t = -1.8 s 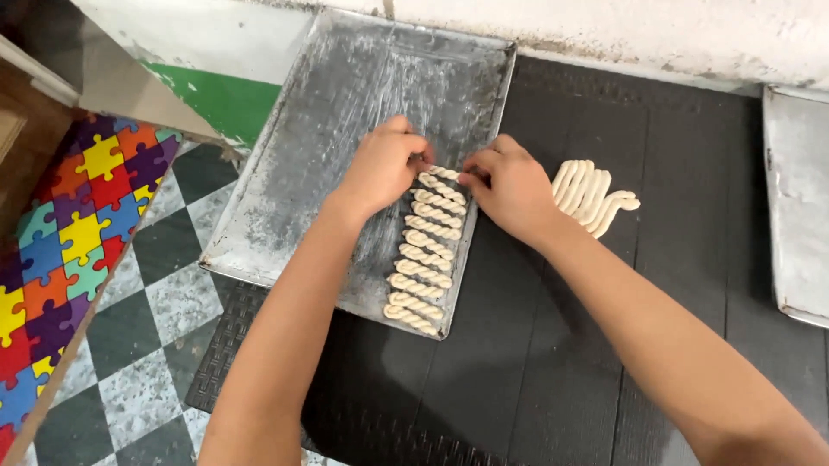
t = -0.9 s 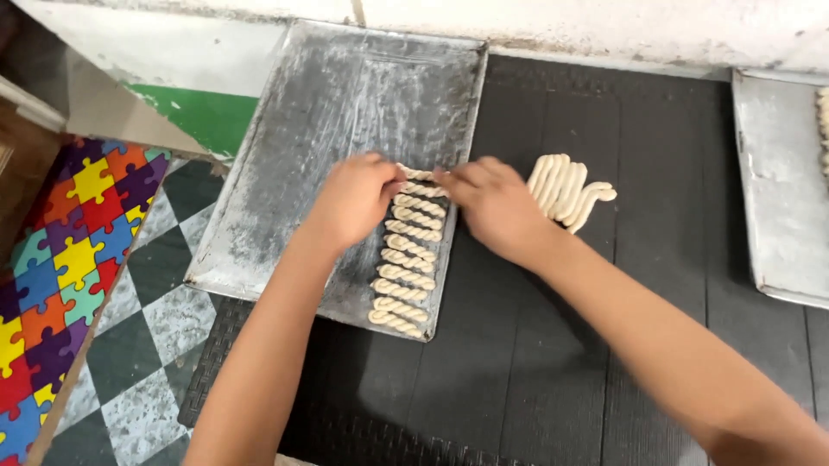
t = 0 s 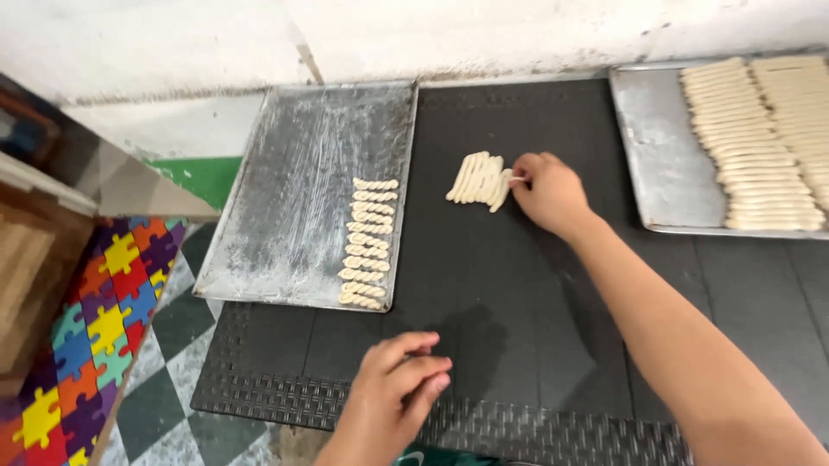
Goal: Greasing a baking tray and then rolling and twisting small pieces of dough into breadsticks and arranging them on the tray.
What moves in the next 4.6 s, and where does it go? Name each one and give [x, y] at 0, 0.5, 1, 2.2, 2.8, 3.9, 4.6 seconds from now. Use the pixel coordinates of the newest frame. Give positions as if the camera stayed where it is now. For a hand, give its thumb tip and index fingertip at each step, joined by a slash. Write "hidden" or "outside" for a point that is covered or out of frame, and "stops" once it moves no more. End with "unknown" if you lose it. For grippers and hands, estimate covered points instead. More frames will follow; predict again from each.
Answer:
pale dough strip: [503, 186] [498, 222] [604, 277] [469, 315] [502, 315] [605, 392] [558, 390]
left hand: [441, 378]/[450, 361] [461, 382]/[472, 364] [450, 368]/[457, 388] [372, 353]/[343, 351] [435, 354]/[425, 346] [463, 391]/[463, 384] [533, 397]/[535, 412]
right hand: [517, 182]/[517, 178] [503, 224]/[500, 220] [773, 158]/[784, 155] [586, 254]/[571, 253] [536, 200]/[516, 173] [756, 385]/[766, 376] [555, 390]/[577, 396]

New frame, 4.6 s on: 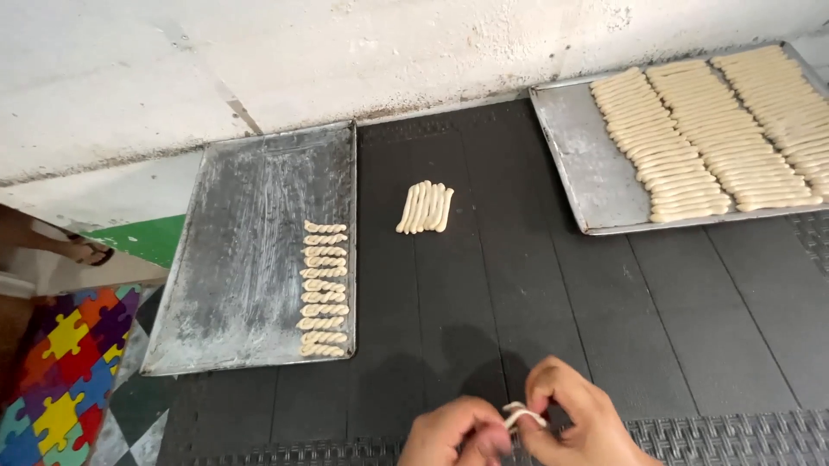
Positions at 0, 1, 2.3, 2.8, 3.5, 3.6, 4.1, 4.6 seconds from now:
pale dough strip: [521, 414] [323, 216] stops
pale dough strip: [444, 210] [444, 210] [503, 296] [513, 353] [468, 373] [455, 368] [485, 327] [474, 362]
left hand: [500, 425]/[505, 440] [314, 215]/[316, 211] [465, 360]/[475, 380] [491, 395]/[505, 346] [383, 428]/[377, 440] [365, 402]/[360, 430] [423, 376]/[413, 382] [406, 388]/[404, 376]
right hand: [522, 412]/[542, 415] [337, 211]/[339, 209] [545, 246]/[530, 239] [574, 337]/[554, 335] [596, 291]/[579, 302] [565, 299]/[552, 306] [591, 299]/[554, 269] [498, 312]/[490, 249]

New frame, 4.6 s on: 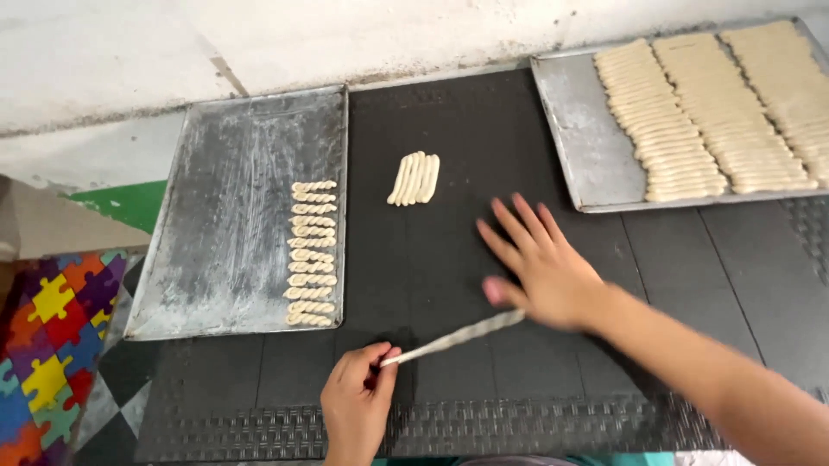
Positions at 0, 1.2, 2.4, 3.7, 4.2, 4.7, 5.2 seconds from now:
pale dough strip: [460, 337] [463, 393] [319, 176] stops
pale dough strip: [433, 179] [433, 179] [433, 179] [481, 276] [532, 325] [502, 345] [450, 302]
left hand: [392, 360]/[390, 348] [463, 383]/[468, 392] [308, 177]/[309, 178] [455, 324]/[467, 338] [476, 379]/[500, 354] [509, 380]/[506, 308] [374, 348]/[355, 365]
right hand: [486, 288]/[480, 225] [476, 403]/[463, 387] [339, 176]/[338, 172] [513, 233]/[495, 232] [595, 268]/[601, 264] [521, 417]/[516, 398] [539, 235]/[528, 234]

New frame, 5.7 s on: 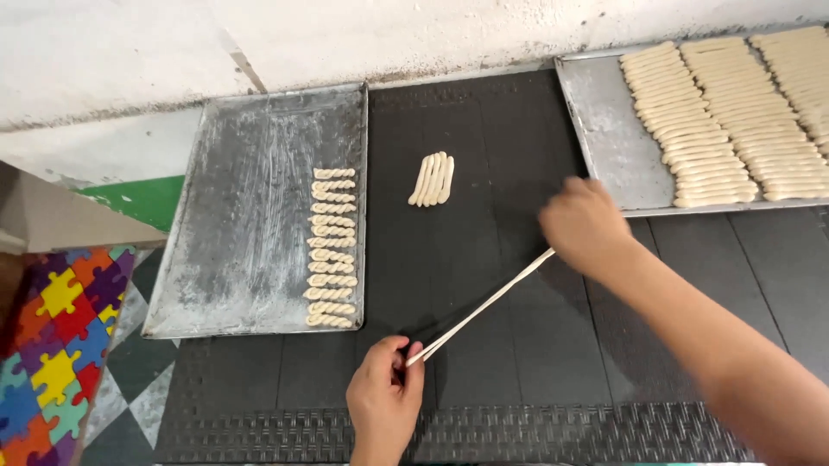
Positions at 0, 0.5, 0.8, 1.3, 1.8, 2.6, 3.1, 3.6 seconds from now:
pale dough strip: [484, 306] [509, 387] [593, 421] [557, 387] [499, 371] [337, 157] stops
left hand: [419, 350]/[407, 343] [428, 399]/[432, 396] [526, 458]/[527, 449] [524, 385]/[525, 400] [484, 364]/[487, 374] [325, 157]/[325, 152] [299, 185]/[310, 173] [353, 265]/[365, 254]
right hand: [561, 228]/[564, 234] [581, 429]/[581, 332] [685, 416]/[676, 373] [630, 370]/[603, 365] [504, 371]/[525, 361] [357, 151]/[361, 153] [427, 134]/[422, 127] [459, 174]/[462, 168]

